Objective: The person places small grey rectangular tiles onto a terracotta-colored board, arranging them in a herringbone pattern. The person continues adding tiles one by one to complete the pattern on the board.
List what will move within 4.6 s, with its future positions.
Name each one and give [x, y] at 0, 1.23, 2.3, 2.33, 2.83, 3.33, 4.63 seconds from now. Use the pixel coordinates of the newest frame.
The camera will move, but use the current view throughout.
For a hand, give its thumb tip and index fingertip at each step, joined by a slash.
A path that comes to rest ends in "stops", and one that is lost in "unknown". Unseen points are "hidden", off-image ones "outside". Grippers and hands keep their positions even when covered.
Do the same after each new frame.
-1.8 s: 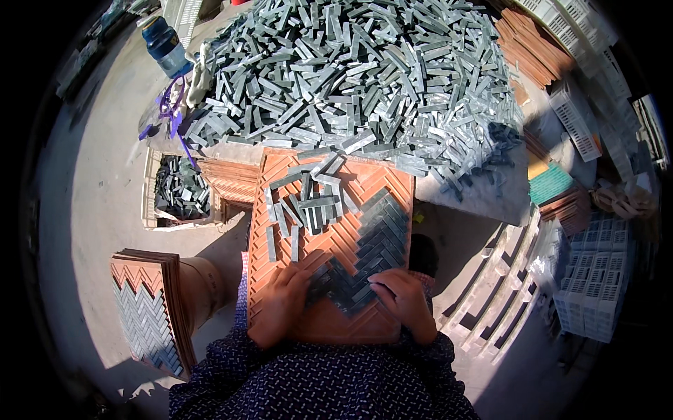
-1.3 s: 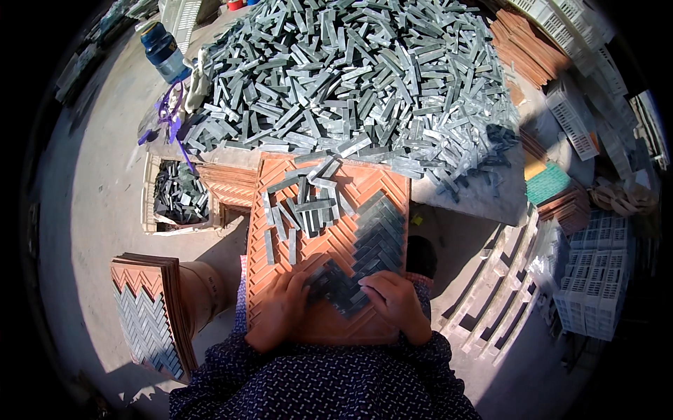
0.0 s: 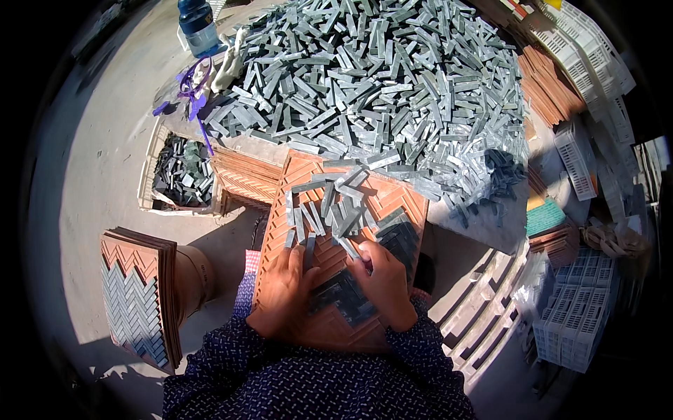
grey rectangular tile: [309, 251] [330, 268] hidden hidden hidden hidden hidden
grey rectangular tile: [348, 248] [353, 274] hidden hidden hidden hidden hidden
grey rectangular tile: [350, 222] [350, 222] [354, 238] [356, 244] [354, 258] [358, 260] hidden
left hand: [312, 271]/[304, 253] [314, 282]/[318, 272] [315, 281]/[321, 271] [315, 282]/[321, 272] [311, 284]/[322, 270] [338, 246]/[332, 225] [335, 246]/[325, 237]
right hand: [354, 260]/[361, 250] [352, 278]/[354, 268] [357, 251]/[365, 239] [360, 257]/[367, 246] [359, 270]/[365, 265] [367, 266]/[371, 259] [384, 287]/[389, 280]

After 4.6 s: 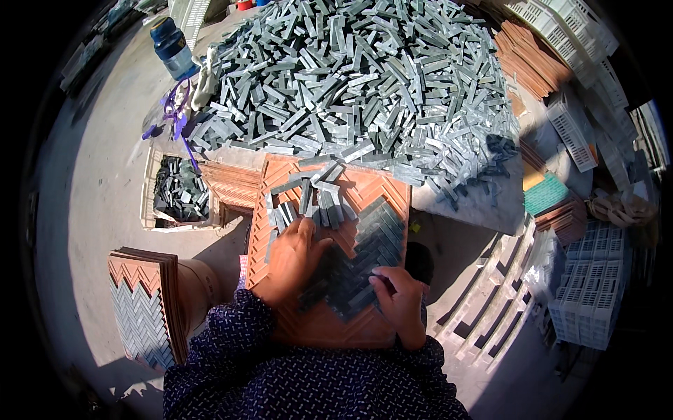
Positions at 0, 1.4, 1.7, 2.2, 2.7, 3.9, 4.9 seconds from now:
grey rectangular tile: [319, 223] [318, 245] [319, 245] [319, 245] [319, 245] hidden hidden
grey rectangular tile: hidden [293, 218] [293, 218] [293, 218] [293, 218] [309, 252] [291, 301]
grey rectangular tile: [270, 246] [270, 246] [270, 246] [270, 246] [270, 246] [267, 251] [257, 280]
left hand: [321, 243]/[311, 235] [311, 259]/[308, 246] [305, 250]/[303, 244] [304, 253]/[302, 246] [306, 255]/[310, 248] [275, 268]/[269, 255] [259, 294]/[253, 283]
right hand: [373, 280]/[377, 272] [379, 282]/[384, 273] [378, 280]/[382, 273] [375, 282]/[381, 274] [374, 282]/[379, 273] [324, 266]/[322, 254] [298, 310]/[286, 288]

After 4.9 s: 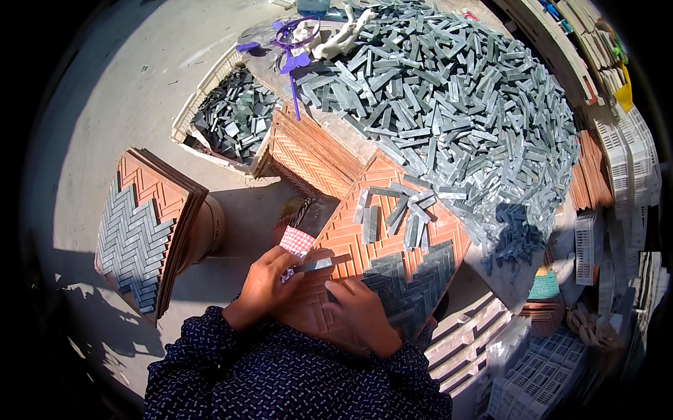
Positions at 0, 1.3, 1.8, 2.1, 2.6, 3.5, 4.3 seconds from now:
grey rectangular tile: [313, 266] [309, 273] [316, 284] [309, 282] [309, 282] hidden hidden
grey rectangular tile: [361, 206] [361, 206] [361, 206] [359, 203] [330, 250] [316, 274] hidden
left hand: [298, 275]/[298, 263] [293, 284]/[296, 279] [307, 279]/[309, 271] [355, 224]/[346, 202] [307, 253]/[309, 246] [310, 261]/[308, 255] [312, 274]/[315, 263]
right hand: [329, 305]/[330, 281] [326, 277]/[322, 270] [376, 303]/[378, 294] [386, 309]/[390, 301] [392, 309]/[397, 301] [389, 309]/[393, 299] [393, 312]/[398, 303]

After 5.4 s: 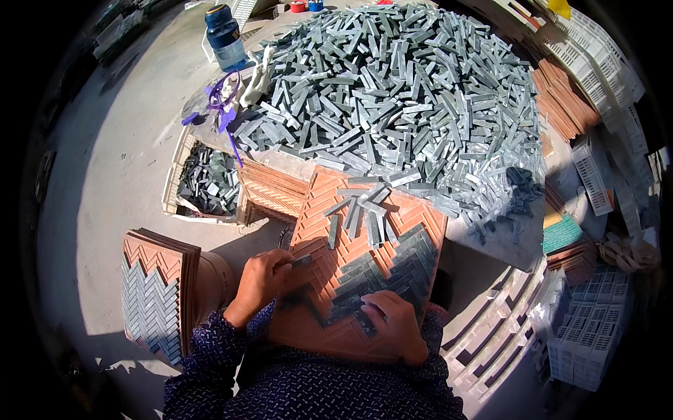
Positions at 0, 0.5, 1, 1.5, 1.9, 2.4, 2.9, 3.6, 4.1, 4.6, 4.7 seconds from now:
grey rectangular tile: [299, 262] [302, 281] [308, 279] [309, 280] [309, 280] hidden hidden hidden hidden hidden hidden
grey rectangular tile: [332, 232] [332, 232] [332, 232] [325, 263] [317, 302] hidden hidden hidden hidden hidden hidden
grey rectangular tile: [355, 223] [355, 223] [355, 223] [355, 223] [355, 223] [355, 223] [345, 257] [324, 294] [328, 303] hidden hidden
left hand: [288, 267]/[287, 258] [293, 285]/[293, 280] [296, 282]/[296, 276] [295, 285]/[295, 281] [296, 284]/[295, 281] [309, 310]/[317, 296] [308, 305]/[313, 289] [307, 302]/[311, 290] [313, 305]/[324, 288] [341, 231]/[331, 222] [347, 227]/[337, 219]
right hand: [364, 308]/[366, 298] [368, 309]/[368, 299] [346, 281]/[348, 272] [329, 277]/[336, 262] [324, 312]/[328, 305] [350, 257]/[355, 252] [352, 275]/[356, 260] [337, 309]/[338, 295] [335, 305]/[337, 291] [374, 299]/[379, 288] [375, 300]/[380, 290]

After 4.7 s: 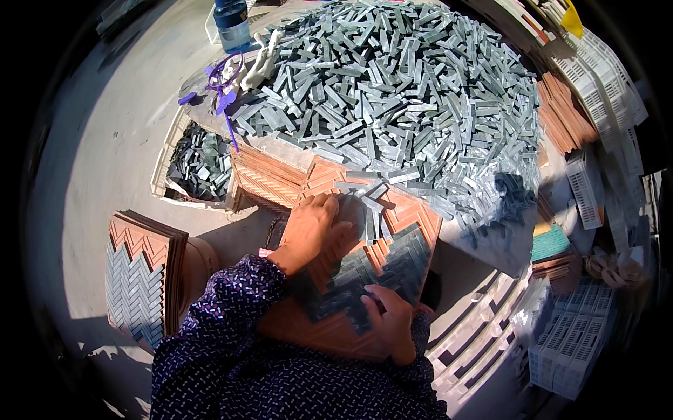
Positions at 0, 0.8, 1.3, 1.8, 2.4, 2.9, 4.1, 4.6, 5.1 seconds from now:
grey rectangular tile: [339, 208] [286, 268] [296, 263] hidden hidden hidden hidden hidden hidden
grey rectangular tile: [368, 225] [368, 225] [368, 225] [356, 240] [317, 278] [317, 284] hidden hidden hidden
grey rectangular tile: [335, 200] [335, 200] [335, 200] [335, 200] [335, 200] [322, 207] [300, 251] stops
grey rectangular tile: hidden [367, 225] [367, 225] [367, 225] [367, 225] [367, 225] [367, 225] [350, 216] [317, 255]
left hand: [340, 221]/[330, 212] [275, 278]/[275, 269] [286, 271]/[288, 266] [281, 270]/[282, 263] [292, 259]/[293, 254] [314, 217]/[315, 203] [288, 256]/[288, 252] stops
right hand: [364, 298]/[369, 287] [367, 299]/[371, 287] [364, 281]/[370, 271] [352, 260]/[362, 251] [317, 284]/[324, 282] [328, 294]/[332, 282] [367, 241]/[382, 228] [353, 233]/[357, 219] [318, 276]/[318, 266]

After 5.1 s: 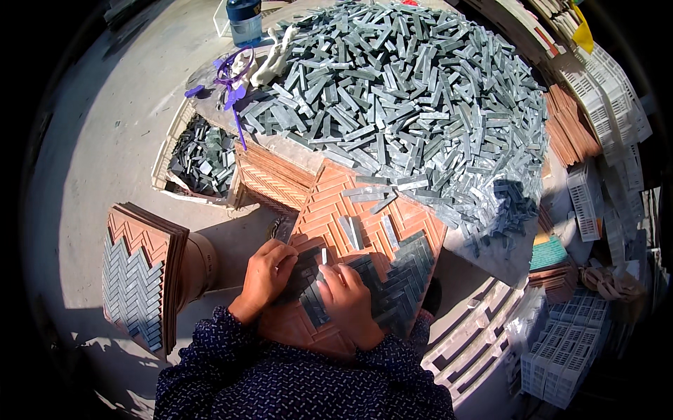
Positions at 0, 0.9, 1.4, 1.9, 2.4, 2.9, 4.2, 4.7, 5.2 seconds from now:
grey rectangular tile: [347, 232] [347, 232] [347, 232] [347, 232] [347, 227] [329, 269] hidden hidden hidden
grey rectangular tile: [356, 233] [356, 233] [356, 233] [356, 233] [356, 233] [356, 233] [317, 235] [311, 243] hidden
left hand: [292, 259]/[293, 254] [302, 279]/[323, 264] [306, 273]/[322, 266] [310, 272]/[326, 266] [330, 245]/[347, 237] [312, 264]/[327, 259] [297, 242]/[298, 231] [292, 248]/[293, 240] [318, 263]/[330, 251]
right hand: [323, 279]/[324, 269] [361, 304]/[365, 295] [367, 305]/[370, 298] [368, 305]/[372, 297] [371, 303]/[374, 296] [374, 302]/[377, 296] [376, 302]/[379, 294] [373, 303]/[377, 295] [382, 305]/[385, 297]

